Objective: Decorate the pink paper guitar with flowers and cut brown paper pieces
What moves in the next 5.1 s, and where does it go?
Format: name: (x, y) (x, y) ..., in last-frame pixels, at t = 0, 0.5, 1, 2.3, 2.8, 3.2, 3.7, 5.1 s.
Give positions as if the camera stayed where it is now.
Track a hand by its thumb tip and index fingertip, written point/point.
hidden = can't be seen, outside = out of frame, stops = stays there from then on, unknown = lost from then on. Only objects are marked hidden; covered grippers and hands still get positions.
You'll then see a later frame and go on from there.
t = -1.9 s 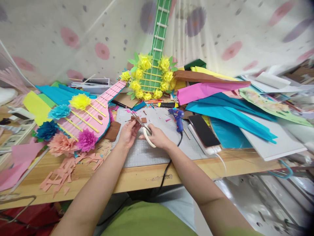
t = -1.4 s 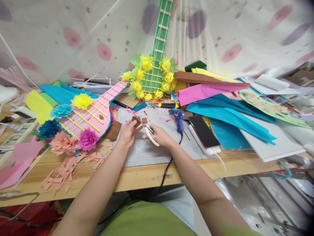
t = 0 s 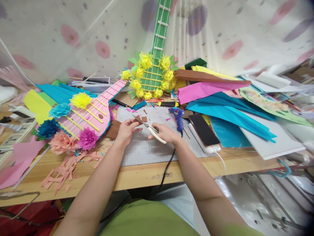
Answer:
white-handled scissors: (149, 127) (152, 129) (155, 131) (151, 119) (153, 118) (152, 117) (147, 122) (149, 125)
small brown paper piece: (137, 121) (138, 124) (139, 126) (143, 125) (144, 123) (143, 123) (138, 114) (139, 117)
left hand: (140, 122)/(137, 124) (143, 125)/(141, 125) (143, 130)/(140, 130) (143, 121)/(142, 123) (142, 121)/(141, 122) (141, 121)/(139, 122) (138, 110)/(137, 110) (139, 117)/(139, 116)
right hand: (147, 137)/(154, 133) (151, 139)/(157, 135) (155, 138)/(160, 137) (143, 123)/(149, 121) (145, 121)/(151, 120) (144, 120)/(150, 121) (142, 128)/(146, 128) (146, 132)/(149, 131)

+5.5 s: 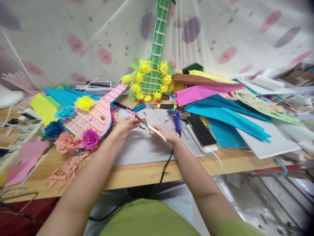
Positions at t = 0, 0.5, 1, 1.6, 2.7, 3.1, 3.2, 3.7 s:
white-handled scissors: (149, 127) (151, 128) (155, 125) (153, 128) (156, 121) (156, 120) (160, 117) (162, 117)
small brown paper piece: (138, 119) (138, 121) (138, 121) (140, 122) (148, 125) (148, 124) (148, 122) (145, 121)
left hand: (138, 120)/(136, 120) (139, 121)/(136, 123) (141, 122)/(137, 123) (142, 125)/(139, 124) (149, 125)/(148, 124) (148, 125)/(148, 122) (147, 123)/(148, 120) (144, 115)/(144, 119)
right hand: (147, 134)/(151, 133) (148, 134)/(153, 134) (153, 132)/(157, 132) (152, 135)/(156, 135) (150, 124)/(148, 125) (150, 126)/(151, 123) (150, 124)/(153, 121) (150, 121)/(157, 119)

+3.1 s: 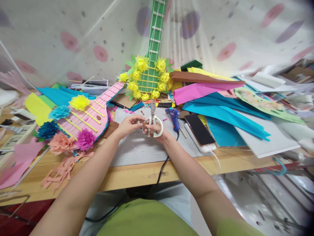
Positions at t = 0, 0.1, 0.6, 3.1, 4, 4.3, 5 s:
white-handled scissors: (153, 119) (157, 117) (159, 116) (155, 117) stops
small brown paper piece: (145, 124) (144, 122) (142, 120) hidden (101, 112) stops
left hand: (144, 125)/(145, 122) (144, 123)/(145, 120) (141, 115)/(140, 118) unknown
right hand: (146, 126)/(148, 123) (147, 124)/(150, 120) (147, 121)/(154, 119) stops

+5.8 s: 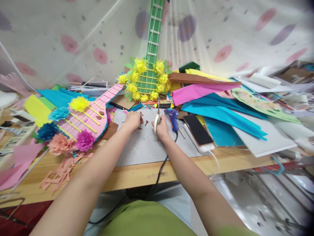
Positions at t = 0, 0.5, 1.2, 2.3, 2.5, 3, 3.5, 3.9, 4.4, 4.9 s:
white-handled scissors: (158, 116) (158, 116) (156, 117) (145, 127) (145, 127) (144, 129) (144, 128) (145, 128) (147, 129) (148, 130)
small brown paper piece: (141, 121) (145, 121) (141, 125) (134, 120) (134, 120) (133, 121) (132, 120) (133, 122) (134, 123) (134, 124)
left hand: (139, 121)/(141, 119) (148, 121)/(145, 121) (148, 125)/(143, 124) (135, 118)/(135, 118) (135, 118)/(134, 119) (134, 120)/(132, 122) (133, 118)/(132, 121) (134, 118)/(132, 121) (136, 121)/(134, 121) (136, 123)/(136, 124)
right hand: (152, 122)/(157, 119) (149, 121)/(154, 120) (146, 122)/(153, 120) (139, 134)/(145, 132) (139, 133)/(144, 132) (140, 134)/(145, 134) (141, 134)/(145, 134) (141, 135)/(147, 135) (145, 135)/(151, 135) (146, 136)/(152, 135)

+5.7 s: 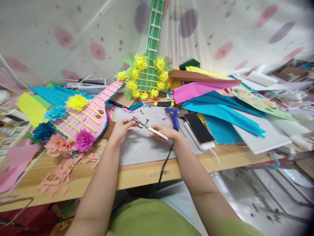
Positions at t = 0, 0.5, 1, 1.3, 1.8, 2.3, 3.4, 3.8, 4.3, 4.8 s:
white-handled scissors: (150, 128) (151, 128) (150, 129) (150, 129) (153, 118) (149, 123) (157, 115) (147, 123) (147, 120) (152, 120)
small brown paper piece: (135, 123) (135, 123) (136, 126) (136, 126) (140, 123) (146, 127) (142, 121) (133, 117) (134, 113) (136, 115)
left hand: (138, 121)/(137, 122) (138, 122)/(136, 123) (137, 124)/(135, 124) (137, 124)/(135, 124) (140, 123)/(140, 122) (146, 129)/(145, 128) (144, 120)/(141, 122) (133, 116)/(133, 117) (133, 112)/(133, 113) (136, 114)/(135, 115)
right hand: (148, 135)/(153, 134) (150, 135)/(155, 134) (149, 138)/(155, 134) (149, 137)/(155, 134) (148, 122)/(149, 126) (145, 127)/(146, 126) (147, 119)/(153, 119) (142, 127)/(147, 125) (140, 122)/(146, 127) (145, 124)/(150, 124)

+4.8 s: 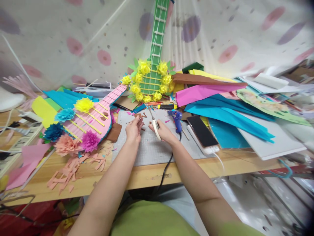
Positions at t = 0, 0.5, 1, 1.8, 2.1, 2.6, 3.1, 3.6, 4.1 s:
white-handled scissors: (154, 123) (152, 126) (151, 126) (152, 127) (152, 128) (153, 130) (153, 132) (154, 133) (155, 120)
small brown paper piece: (139, 117) (142, 118) (142, 121) (141, 121) (140, 123) (139, 125) (138, 127) (138, 130) (143, 129)
left hand: (138, 117)/(138, 117) (141, 117)/(140, 118) (143, 119)/(142, 119) (142, 120)/(141, 121) (141, 122)/(139, 124) (140, 124)/(138, 126) (140, 126)/(137, 128) (140, 130)/(135, 130) (144, 128)/(141, 129)
right hand: (148, 127)/(153, 127) (148, 132)/(154, 135) (147, 132)/(154, 135) (150, 133)/(155, 133) (151, 135)/(155, 135) (152, 137)/(157, 137) (154, 138)/(157, 137) (155, 139)/(158, 139) (147, 131)/(151, 126)

